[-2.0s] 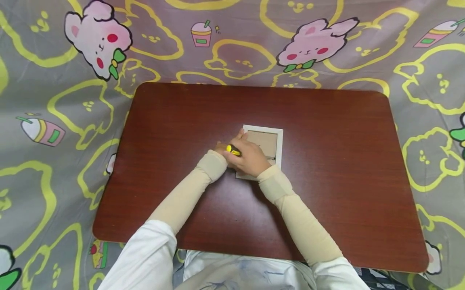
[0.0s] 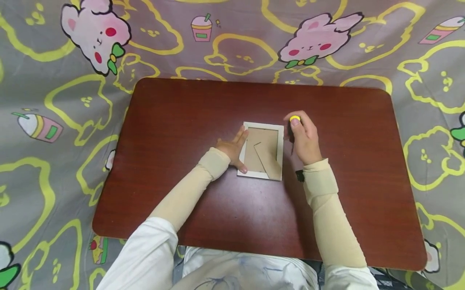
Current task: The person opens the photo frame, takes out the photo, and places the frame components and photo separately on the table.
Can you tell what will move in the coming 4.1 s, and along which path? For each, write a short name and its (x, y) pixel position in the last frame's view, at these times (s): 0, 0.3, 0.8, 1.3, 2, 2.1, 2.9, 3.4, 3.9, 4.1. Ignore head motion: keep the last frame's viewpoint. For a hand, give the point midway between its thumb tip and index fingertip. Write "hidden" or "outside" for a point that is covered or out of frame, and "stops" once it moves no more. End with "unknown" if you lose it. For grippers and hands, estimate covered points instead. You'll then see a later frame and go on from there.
yellow and black screwdriver: (294, 131) (308, 132) (330, 131) (329, 132) (339, 150) stops
brown backing board with stand: (261, 151) (261, 151) (261, 151) (261, 151) (261, 151) (261, 151) (263, 158) (268, 157) (264, 151) (265, 150)
right hand: (290, 120) (310, 127) (332, 130) (323, 133) (278, 163) (278, 163) (276, 165) stops

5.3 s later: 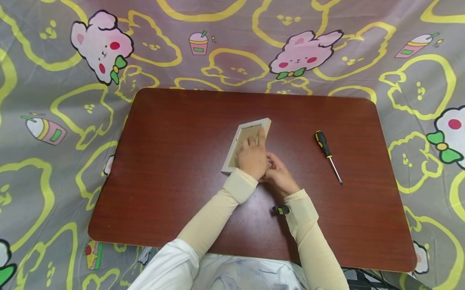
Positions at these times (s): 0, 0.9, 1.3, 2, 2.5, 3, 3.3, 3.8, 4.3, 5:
wooden photo frame: (246, 147) (242, 137) (240, 131) (248, 133) (254, 139) (256, 141) (255, 146) (256, 146) (257, 147) (258, 153)
brown backing board with stand: (246, 140) (242, 128) hidden hidden hidden hidden hidden hidden hidden hidden
deer picture photo: hidden hidden hidden hidden (255, 140) (256, 142) (256, 145) (256, 145) (257, 146) (258, 151)
clear pane: hidden hidden hidden hidden (255, 140) (256, 142) (256, 145) (256, 145) (257, 146) (258, 151)
left hand: (265, 144) (251, 132) (245, 132) (244, 128) (244, 128) (241, 131) (238, 136) (237, 137) (237, 140) (241, 145)
right hand: (260, 165) (261, 165) (262, 165) (261, 159) (261, 156) (268, 156) (271, 156) (273, 156) (273, 157) (274, 162)

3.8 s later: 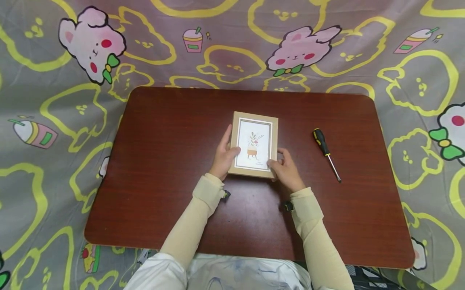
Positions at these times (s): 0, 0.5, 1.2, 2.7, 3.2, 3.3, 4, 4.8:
wooden photo frame: (254, 145) (254, 146) (256, 152) (257, 159) (257, 160) (259, 163) (260, 157) (249, 132)
deer picture photo: (254, 146) (254, 147) (255, 152) (256, 159) (257, 160) (259, 164) (259, 177) (259, 177)
clear pane: (254, 146) (254, 147) (255, 152) (256, 159) (257, 160) (259, 164) (259, 177) (259, 177)
left hand: (234, 136) (234, 139) (238, 144) (240, 151) (240, 154) (242, 157) (240, 149) (230, 131)
right hand: (271, 155) (271, 156) (272, 161) (274, 166) (276, 164) (278, 167) (276, 161) (256, 160)

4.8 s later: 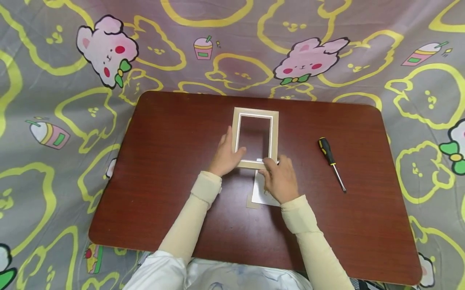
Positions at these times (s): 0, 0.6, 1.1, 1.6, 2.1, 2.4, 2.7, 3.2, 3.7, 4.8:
wooden photo frame: (255, 139) (248, 129) (243, 127) (239, 128) stops
clear pane: (263, 187) (263, 187) (263, 187) (263, 187) (263, 187) (263, 187) (263, 187) (263, 187) (267, 183) (274, 156)
left hand: (237, 137) (233, 140) (228, 136) (226, 136) (224, 134) (224, 135) (221, 135) (214, 152) (255, 187) (260, 166)
right hand: (261, 166) (263, 146) (258, 141) (253, 141) (250, 141) (249, 141) (255, 138) (287, 157) (279, 188) (281, 172)

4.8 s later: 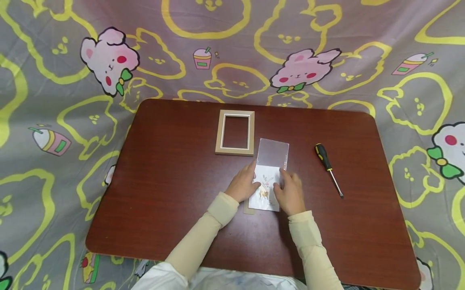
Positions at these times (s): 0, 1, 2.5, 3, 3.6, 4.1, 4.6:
brown backing board with stand: (248, 209) (248, 209) (248, 209) (237, 215) (221, 223) stops
deer picture photo: (265, 188) (265, 188) (266, 188) (257, 188) (235, 197) stops
clear pane: (271, 161) (278, 146) (280, 136) stops
left hand: (258, 171) (267, 160) (253, 180) (246, 180) (224, 191) stops
right hand: (279, 176) (283, 160) (286, 183) (270, 192) (248, 200) stops

